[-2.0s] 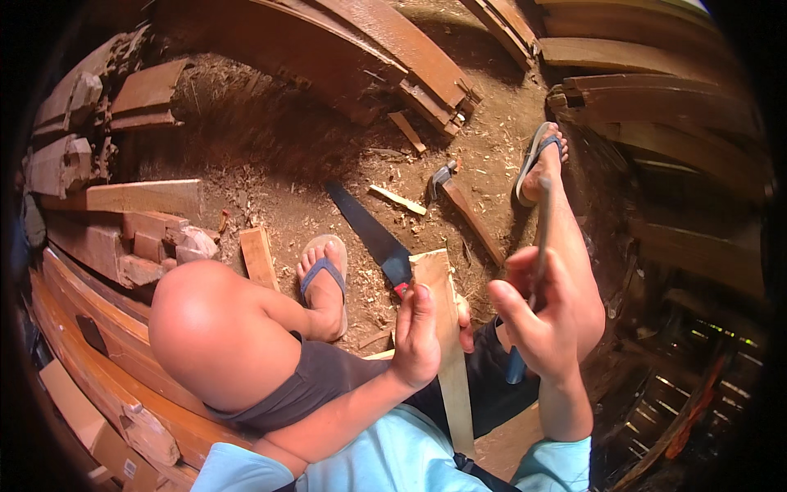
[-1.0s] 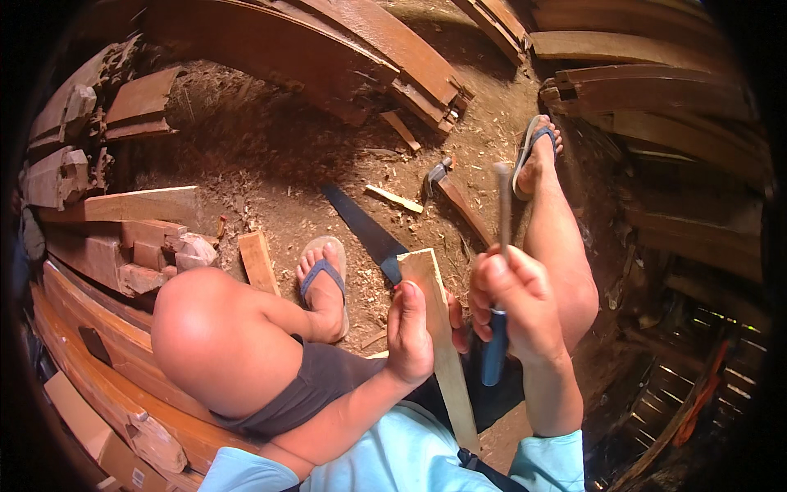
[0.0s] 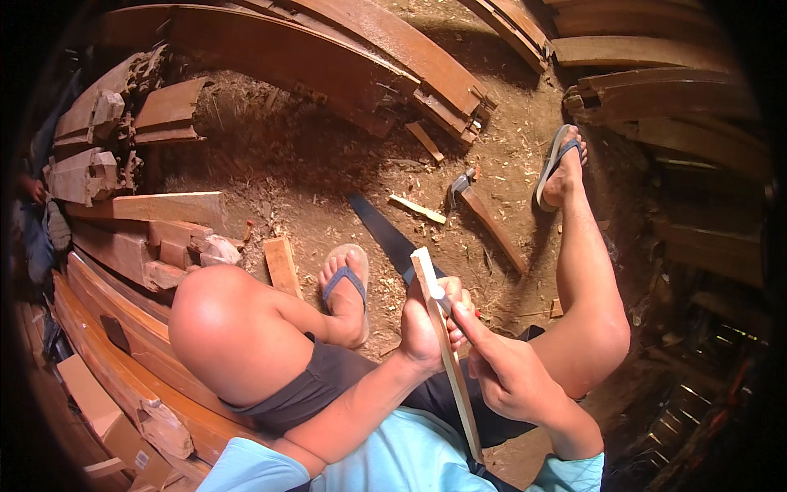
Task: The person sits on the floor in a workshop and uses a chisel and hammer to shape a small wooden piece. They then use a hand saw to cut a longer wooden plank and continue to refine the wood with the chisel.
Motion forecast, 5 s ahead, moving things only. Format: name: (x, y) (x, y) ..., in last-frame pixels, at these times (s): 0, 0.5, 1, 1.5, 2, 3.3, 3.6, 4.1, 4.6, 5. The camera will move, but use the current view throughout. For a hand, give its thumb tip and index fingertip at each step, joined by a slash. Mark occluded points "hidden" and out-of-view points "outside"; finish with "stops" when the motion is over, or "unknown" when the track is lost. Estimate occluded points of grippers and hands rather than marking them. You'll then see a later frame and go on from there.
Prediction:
thin pale wooden slat: (451, 354) (448, 356) (451, 359) (449, 355) (447, 356) (454, 358) (450, 360) (444, 369) (447, 367) (453, 359)
chisel with blue handle: (469, 335) (460, 327) (474, 313) (463, 333) (458, 336) (463, 332) (453, 334) (446, 341) (447, 339) (543, 313)
left hand: (430, 273)/(440, 310) (419, 272)/(437, 311) (422, 282)/(449, 313) (427, 276)/(442, 315) (421, 282)/(437, 319) (427, 271)/(444, 305) (431, 278)/(440, 311) (424, 286)/(433, 318) (417, 291)/(439, 315) (408, 278)/(443, 317)
right hand: (483, 364)/(459, 305) (479, 360)/(450, 302) (474, 345)/(466, 282) (479, 362)/(455, 308) (465, 364)/(448, 309) (466, 350)/(461, 299) (460, 352)/(451, 303) (452, 357)/(441, 305) (448, 355)/(442, 298) (519, 309)/(535, 261)

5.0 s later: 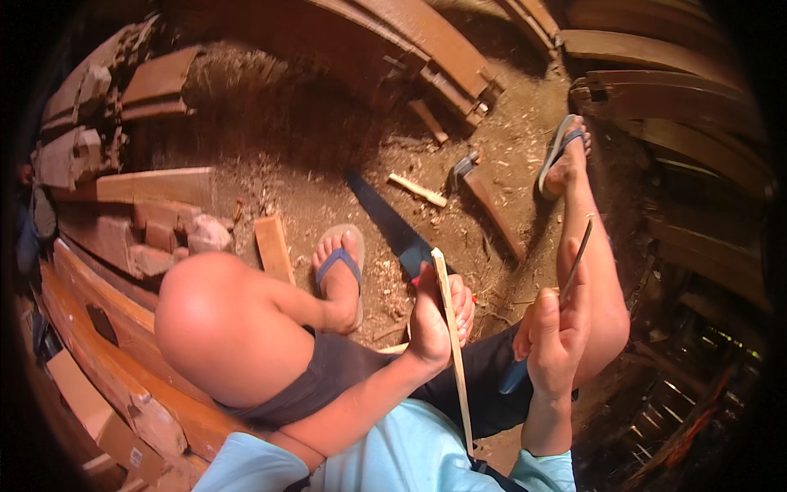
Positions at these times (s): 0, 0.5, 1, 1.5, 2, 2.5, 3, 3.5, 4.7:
thin pale wooden slat: (457, 352) (492, 372) (514, 390) (516, 391) (505, 389) (386, 339) (319, 307) (342, 291) (368, 323)
chisel with blue handle: (553, 307) (518, 304) (546, 322) (547, 327) (559, 301) (442, 231) (496, 252) (411, 212) (401, 260)
left hand: (411, 266)/(446, 308) (425, 296)/(456, 247) unknown
right hand: (530, 302)/(546, 254) (486, 328)/(497, 285) (525, 350)/(515, 313) (524, 349)/(524, 312) (540, 343)/(525, 285) (414, 270)/(409, 173) (471, 302)/(415, 164) (426, 272)/(369, 139) (412, 299)/(367, 208)

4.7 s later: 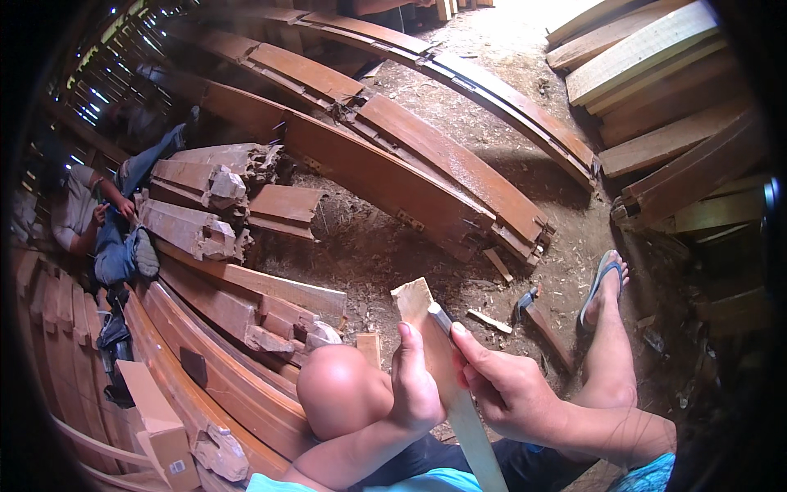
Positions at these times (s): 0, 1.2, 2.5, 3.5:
thin pale wooden slat: (450, 385) (444, 375) (441, 371) (454, 378)
chisel with blue handle: (471, 352) (454, 344) (479, 340) (499, 353)
left hand: (398, 325)/(447, 316) (385, 327)/(448, 324) (374, 322)/(445, 311) (413, 333)/(448, 333)
right hand: (475, 375)/(458, 326) (465, 369)/(443, 316) (474, 371)/(466, 303) (502, 389)/(482, 328)

